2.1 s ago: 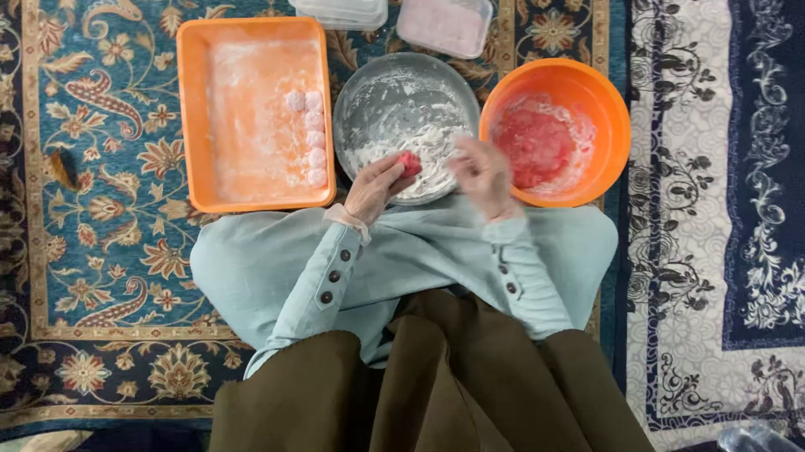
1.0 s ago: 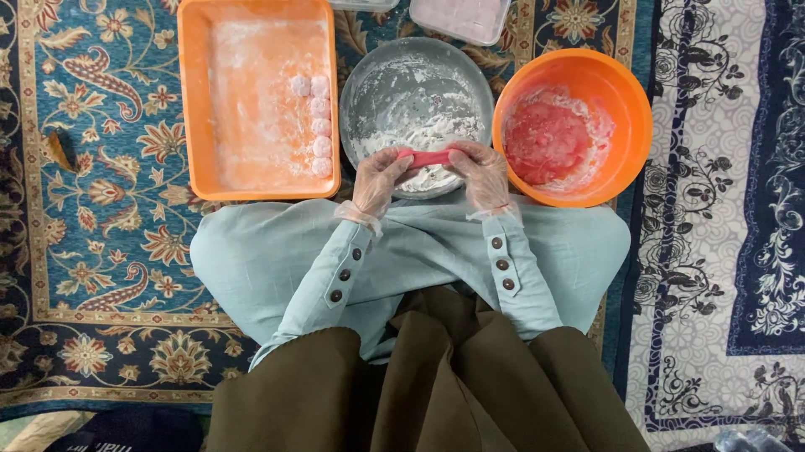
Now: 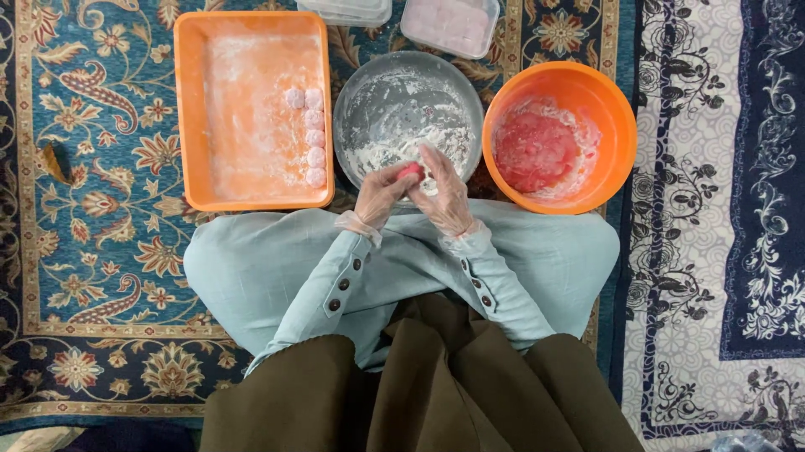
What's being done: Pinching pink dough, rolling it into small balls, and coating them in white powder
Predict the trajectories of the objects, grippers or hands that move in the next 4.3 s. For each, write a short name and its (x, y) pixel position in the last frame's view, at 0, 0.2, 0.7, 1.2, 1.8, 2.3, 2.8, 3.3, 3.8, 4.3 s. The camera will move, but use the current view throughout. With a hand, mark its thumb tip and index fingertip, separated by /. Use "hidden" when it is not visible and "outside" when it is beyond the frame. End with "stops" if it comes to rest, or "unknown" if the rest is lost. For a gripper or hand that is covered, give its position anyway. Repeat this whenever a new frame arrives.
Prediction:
small piece of pink dough: (411, 172) (414, 177) (417, 173) (422, 167) (409, 159) (408, 174) (416, 175) (420, 163) (394, 159) (415, 177)
left hand: (417, 174)/(414, 161) (419, 174)/(423, 169) (415, 172)/(414, 167) (404, 163)/(400, 156) (411, 163)/(413, 146) (422, 177)/(420, 167) (411, 170)/(408, 167) (397, 162)/(395, 157) (403, 164)/(400, 150) (417, 179)/(414, 168)
right hand: (407, 183)/(422, 143) (402, 187)/(403, 157) (411, 179)/(412, 162) (438, 163)/(444, 152) (414, 185)/(415, 153) (399, 190)/(402, 157) (430, 173)/(434, 164) (451, 159)/(457, 152) (391, 207)/(402, 154) (408, 186)/(405, 164)

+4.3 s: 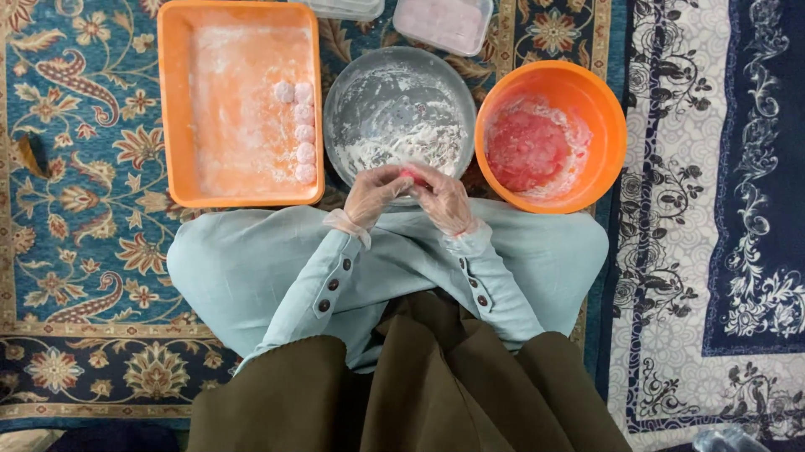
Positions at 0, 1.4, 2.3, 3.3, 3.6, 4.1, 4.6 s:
small piece of pink dough: (411, 177) (398, 160) (410, 172) (419, 159) (410, 158) (400, 161) (412, 172)
left hand: (414, 179)/(411, 168) (404, 169)/(399, 152) (404, 170)/(401, 163) (391, 160)/(391, 153) (413, 166)/(409, 147) (405, 163)/(401, 148) (408, 172)/(407, 154)
right hand: (405, 186)/(402, 163) (397, 203)/(406, 152) (417, 175)/(422, 161) (451, 154)/(455, 144) (422, 142)/(412, 135) (419, 184)/(422, 138) (406, 187)/(421, 140)

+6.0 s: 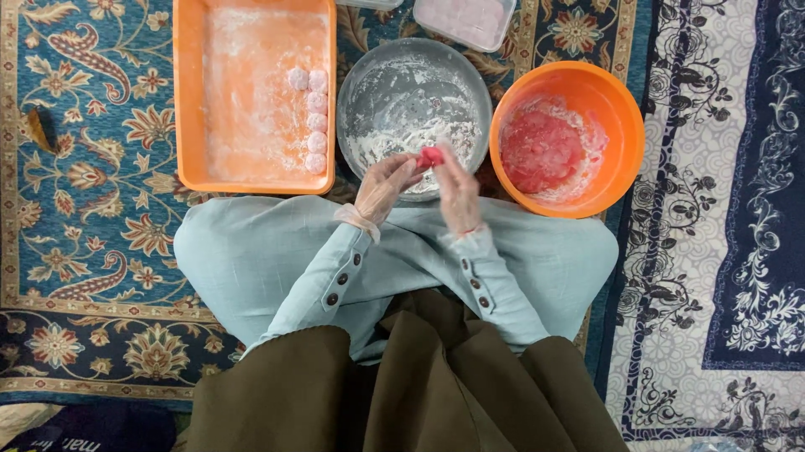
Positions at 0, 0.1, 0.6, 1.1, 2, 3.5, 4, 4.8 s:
small piece of pink dough: (430, 157) (422, 157) (424, 167) (419, 171) (438, 154) (432, 163) (437, 157) (423, 168)
left hand: (418, 157)/(421, 152) (420, 159)/(420, 148) (422, 175)/(418, 150) (419, 168)/(420, 159) (416, 158)/(422, 146) (411, 164)/(412, 158) (416, 160)/(420, 152) (424, 164)/(424, 159)
right hand: (435, 163)/(438, 140) (417, 178)/(426, 142) (413, 180)/(431, 140) (423, 178)/(427, 159) (447, 161)/(449, 136) (455, 163)/(462, 154) (458, 160)/(458, 146) (410, 183)/(419, 146)

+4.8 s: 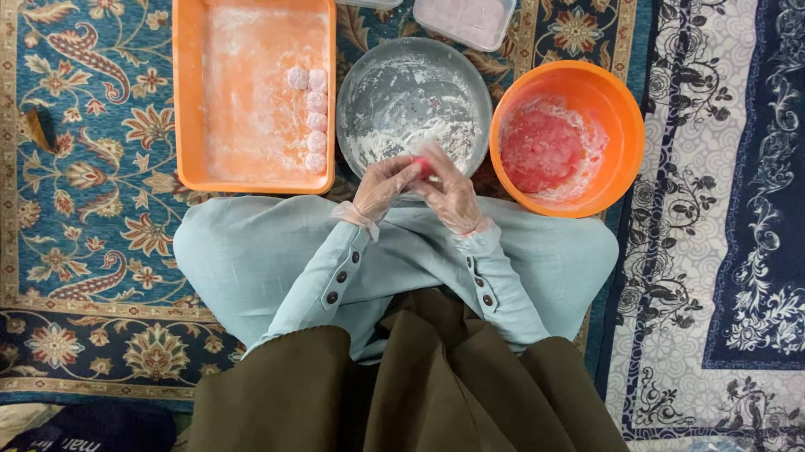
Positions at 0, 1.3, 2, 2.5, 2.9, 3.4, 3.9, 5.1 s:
small piece of pink dough: (423, 167) (416, 150) (420, 167) (428, 163) (437, 157) (420, 157) (422, 165) (433, 156)
left hand: (423, 164)/(424, 158) (418, 155)/(415, 139) (431, 175)/(425, 158) (414, 164)/(414, 159) (406, 159)/(406, 155) (420, 158)/(420, 150) (418, 162)/(420, 157) (408, 153)/(413, 149)
right hand: (409, 183)/(418, 145) (410, 196)/(429, 141) (416, 183)/(417, 153) (443, 164)/(447, 155) (468, 154)/(473, 147) (423, 182)/(434, 141) (420, 180)/(438, 139) (450, 158)/(453, 146)

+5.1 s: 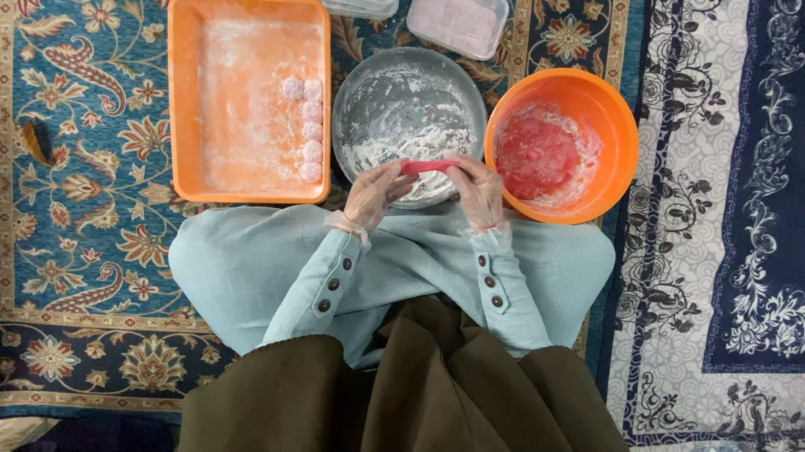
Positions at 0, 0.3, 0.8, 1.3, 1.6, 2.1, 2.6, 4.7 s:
small piece of pink dough: (428, 166) (411, 162) (415, 174) (415, 177) (423, 172) (426, 167) (399, 165) (409, 182)
left hand: (402, 163)/(408, 159) (415, 167)/(413, 150) (407, 169)/(414, 165) (414, 172)/(411, 169) (406, 170)/(404, 167) (404, 167)/(406, 164) (403, 168)/(401, 161) (368, 160)/(418, 143)
right hand: (445, 167)/(447, 156) (408, 196)/(420, 151) (409, 190)/(434, 143) (427, 182)/(426, 170) (446, 172)/(449, 161) (435, 174)/(437, 156) (414, 190)/(408, 157) (399, 205)/(411, 157)

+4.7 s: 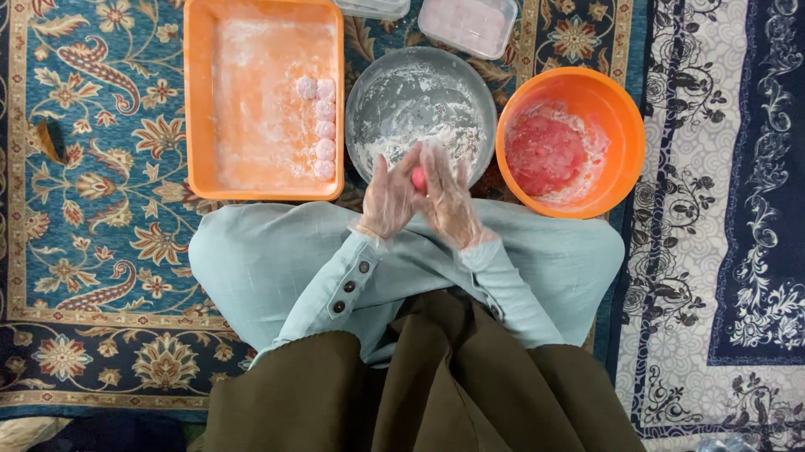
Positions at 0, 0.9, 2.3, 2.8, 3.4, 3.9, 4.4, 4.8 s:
small piece of pink dough: (419, 178) (423, 180) hidden (422, 172) (413, 189) (414, 172) (407, 192) (411, 178)
left hand: (379, 157)/(427, 141) (379, 158)/(423, 146) (375, 162)/(424, 147) (371, 162)/(426, 147) (366, 159)/(422, 145) (370, 157)/(432, 145) (354, 160)/(413, 142) (357, 159)/(420, 142)
right hand: (409, 201)/(421, 153) (415, 200)/(432, 148) (386, 248)/(399, 189) (408, 200)/(431, 153) (408, 241)/(420, 185) (404, 195)/(416, 140) (411, 240)/(417, 190) (398, 205)/(407, 155)

